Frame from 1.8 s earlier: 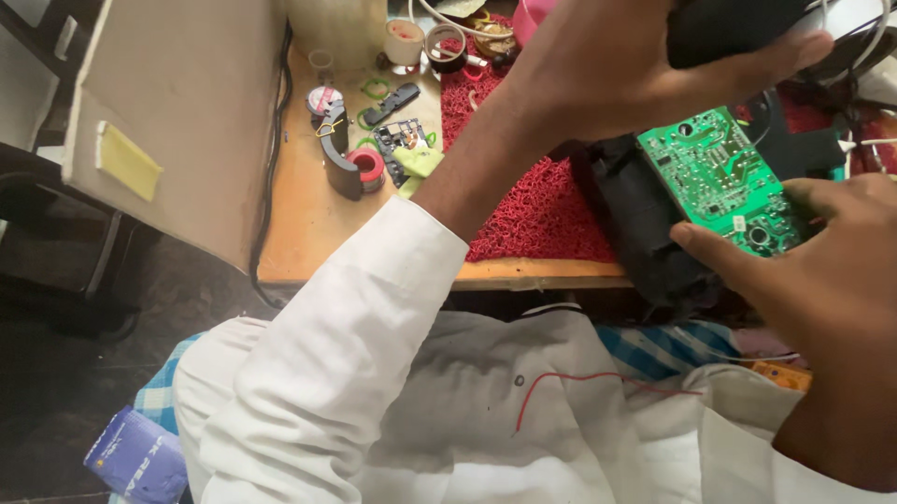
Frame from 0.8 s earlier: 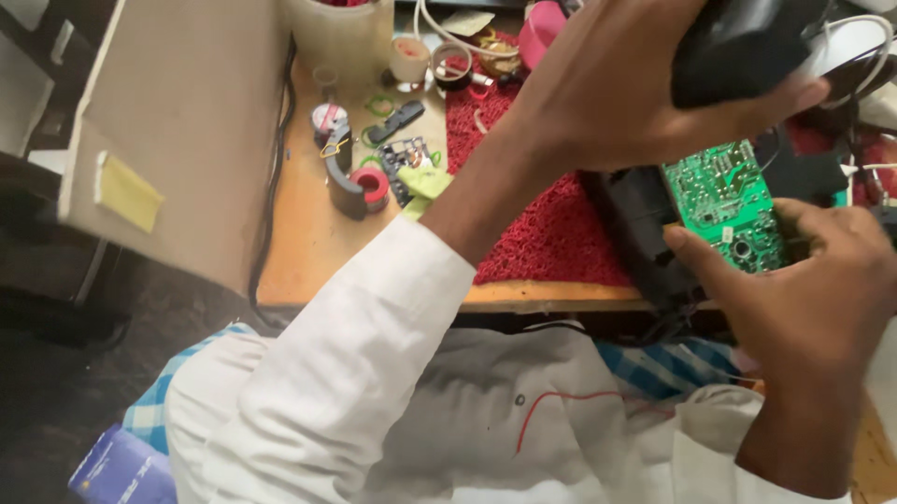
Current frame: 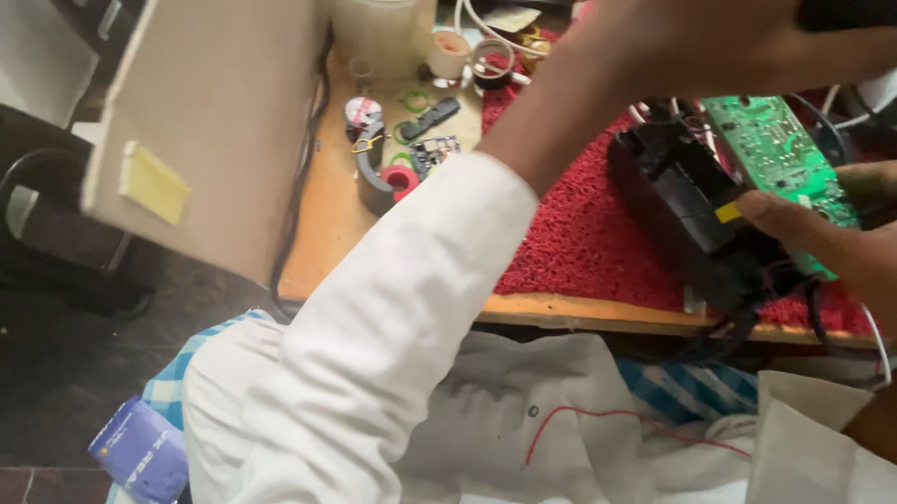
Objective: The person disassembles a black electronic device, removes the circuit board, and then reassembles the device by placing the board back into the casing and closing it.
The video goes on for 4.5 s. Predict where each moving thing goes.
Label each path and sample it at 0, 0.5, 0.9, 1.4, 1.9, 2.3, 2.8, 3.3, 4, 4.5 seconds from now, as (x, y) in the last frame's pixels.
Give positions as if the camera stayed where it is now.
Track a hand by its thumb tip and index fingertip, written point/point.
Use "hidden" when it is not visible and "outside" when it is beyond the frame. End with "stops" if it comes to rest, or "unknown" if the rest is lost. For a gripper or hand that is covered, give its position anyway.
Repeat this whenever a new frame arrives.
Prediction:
green circuit board: (778, 165) (727, 163) (723, 160) (744, 196) (750, 218) (777, 206) (776, 194) (753, 217) (773, 175) (732, 208)
black vented cover with orange label: hidden hidden (635, 26) (593, 81) (559, 115) (597, 137) (564, 158) (593, 159) (605, 162) (570, 148)
black bottom casing: (694, 217) (670, 207) (685, 229) (702, 252) (707, 269) (726, 271) (722, 265) (713, 273) (728, 260) (706, 271)
right hand: (747, 216)/(810, 205) (701, 217)/(774, 193) (697, 212)/(772, 192) (731, 260)/(815, 195) (753, 290)/(792, 203) (788, 276)/(788, 221) (786, 273)/(794, 196) (761, 291)/(786, 202) (782, 274)/(787, 198) (753, 278)/(776, 192)

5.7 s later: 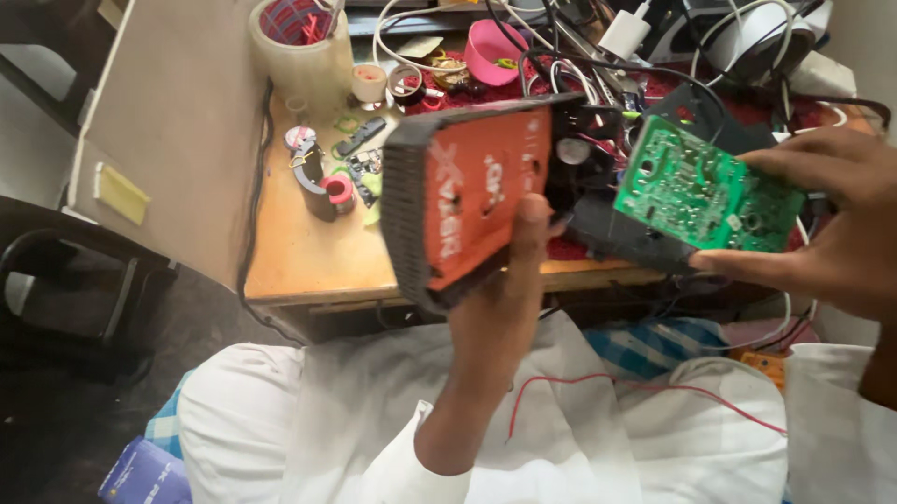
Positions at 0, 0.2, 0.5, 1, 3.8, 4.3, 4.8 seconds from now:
green circuit board: (705, 193) (767, 194) (835, 119) (670, 185) (655, 149) (638, 158) (622, 160)
black vented cover with orange label: (469, 196) (542, 189) (607, 135) (468, 130) hidden hidden (479, 98)
black bottom casing: (638, 235) (662, 221) (682, 240) (628, 243) (622, 212) stops
left hand: (534, 210)/(517, 191) (605, 208)/(577, 186) (661, 164)/(631, 143) (524, 151)/(495, 132) (498, 74)/(464, 90) (484, 90)/(469, 114) (631, 287)/(570, 239)
right hand: (711, 265)/(752, 163) (763, 262)/(797, 167) (773, 226)/(783, 139) (688, 246)/(711, 152) (640, 201)/(673, 187) (633, 203)/(671, 184) (616, 201)/(667, 177)

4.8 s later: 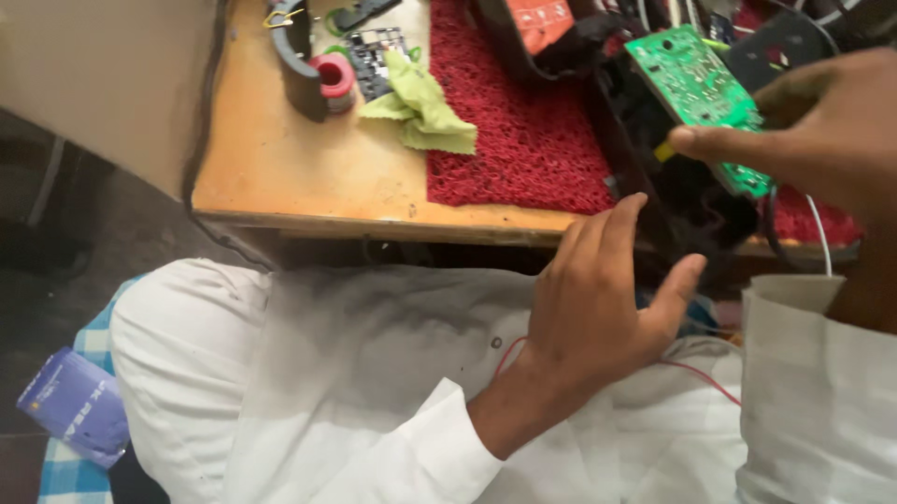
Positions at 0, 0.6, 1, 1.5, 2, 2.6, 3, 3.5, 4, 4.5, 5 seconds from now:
green circuit board: (698, 98) (700, 95) (707, 99) (705, 88) (747, 73) (729, 99) (716, 109) (722, 120) (710, 123) (717, 140) (710, 156)
black vented cover with orange label: (540, 31) (540, 31) (540, 31) (540, 31) (540, 31) (540, 31) (540, 31) (540, 31) (540, 31) (540, 31) outside
black bottom casing: (673, 168) (700, 178) (699, 174) (685, 163) (687, 146) (678, 139) (683, 148) (683, 158) (677, 157) (679, 153) (672, 146)
left hand: (699, 260)/(629, 190) (723, 273)/(667, 174) (700, 276)/(650, 172) (700, 259)/(649, 192) (701, 258)/(655, 191) (704, 242)/(647, 180) (701, 254)/(657, 186) (645, 261)/(644, 197) (685, 268)/(689, 201) outside (529, 43)/(505, 5)
right hand: (682, 150)/(745, 129) (695, 144)/(775, 136) (697, 149)/(782, 133) (687, 147)/(785, 105) (715, 127)/(786, 116) (709, 146)/(767, 142) (696, 153)/(776, 136) (694, 163)/(795, 179) (686, 179)/(793, 191) (702, 196)/(780, 187) (731, 217)/(751, 152)

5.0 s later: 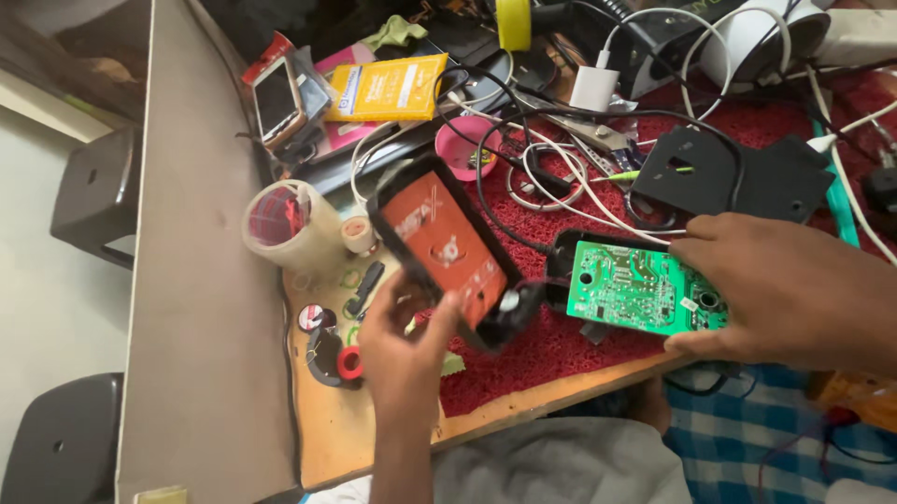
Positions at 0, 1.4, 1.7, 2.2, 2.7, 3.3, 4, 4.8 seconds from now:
green circuit board: (645, 290) (714, 263) (763, 239) (736, 246) (707, 264) (684, 269) (688, 267) (692, 273)
black vented cover with orange label: (446, 249) (413, 261) (413, 261) (413, 261) (452, 298) (511, 186) (456, 225) (456, 225)
black bottom casing: (610, 291) (666, 288) (705, 269) (685, 274) (654, 285) (641, 296) (642, 302) (659, 317)
black power cable: (526, 116) (459, 156) (467, 182) (455, 245) (455, 245) (455, 245) (518, 330) (397, 258)
left hand: (452, 300)/(431, 269) (515, 255)/(539, 232) (511, 269)/(514, 269) (458, 320)/(447, 278) (431, 284)/(377, 263) (484, 130)/(446, 120) (496, 310)/(471, 318) (593, 376)/(518, 321)
right hand: (679, 348)/(684, 267) (733, 327)/(717, 247) (780, 307)/(776, 258) (763, 312)/(746, 257) (733, 327)/(723, 247) (711, 332)/(721, 229) (719, 332)/(722, 227) (739, 327)/(698, 230)

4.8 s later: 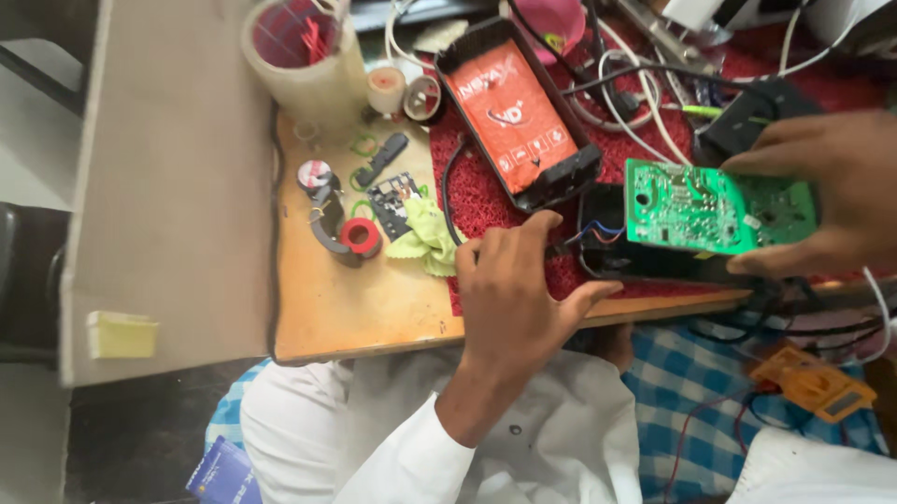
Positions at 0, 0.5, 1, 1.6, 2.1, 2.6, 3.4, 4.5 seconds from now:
green circuit board: (715, 211) (719, 154) (730, 197) (680, 188) (677, 192) (714, 221) (653, 201) (633, 235)
black vented cover with orange label: (512, 115) (523, 138) (531, 155) (477, 131) (539, 84) (591, 175) (507, 144) (376, 193)
black bottom casing: (666, 252) (694, 209) (684, 245) (647, 227) (645, 253) (641, 248) (635, 241) (609, 252)
right hand: (747, 271)/(735, 169) (733, 273)/(708, 186) (749, 254)/(726, 161) (701, 253)/(719, 147) (694, 255)/(693, 140) (700, 273)/(702, 166) (720, 260)/(728, 150) (687, 293)/(719, 202)

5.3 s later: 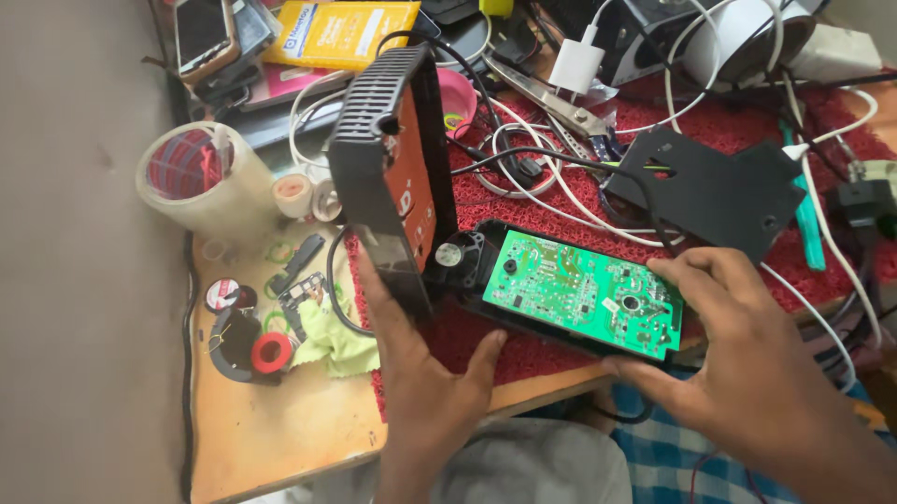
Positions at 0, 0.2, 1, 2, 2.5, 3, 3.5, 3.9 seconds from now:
green circuit board: (583, 295) (578, 292) (580, 289) (564, 285) (619, 263) (657, 190) (669, 163) (678, 168)
black vented cover with orange label: (397, 175) (399, 173) (412, 168) (386, 170) (393, 254) (414, 284) (395, 268) (397, 269)
black bottom casing: (561, 319) (560, 322) (561, 323) (546, 322) (592, 308) (669, 247) (711, 251) (708, 254)
left hand: (500, 333)/(357, 252) (504, 329)/(362, 252) (445, 297)/(383, 239) (425, 290)/(382, 235) (415, 289)/(389, 256) (411, 265)/(426, 279) (396, 271)/(399, 257) (404, 272)/(402, 256)
right hand: (616, 367)/(662, 264) (620, 354)/(657, 268) (593, 346)/(620, 246) (569, 335)/(599, 245) (615, 335)/(627, 292) (653, 312)/(673, 260) (669, 294)/(688, 242) (678, 284)/(698, 233)

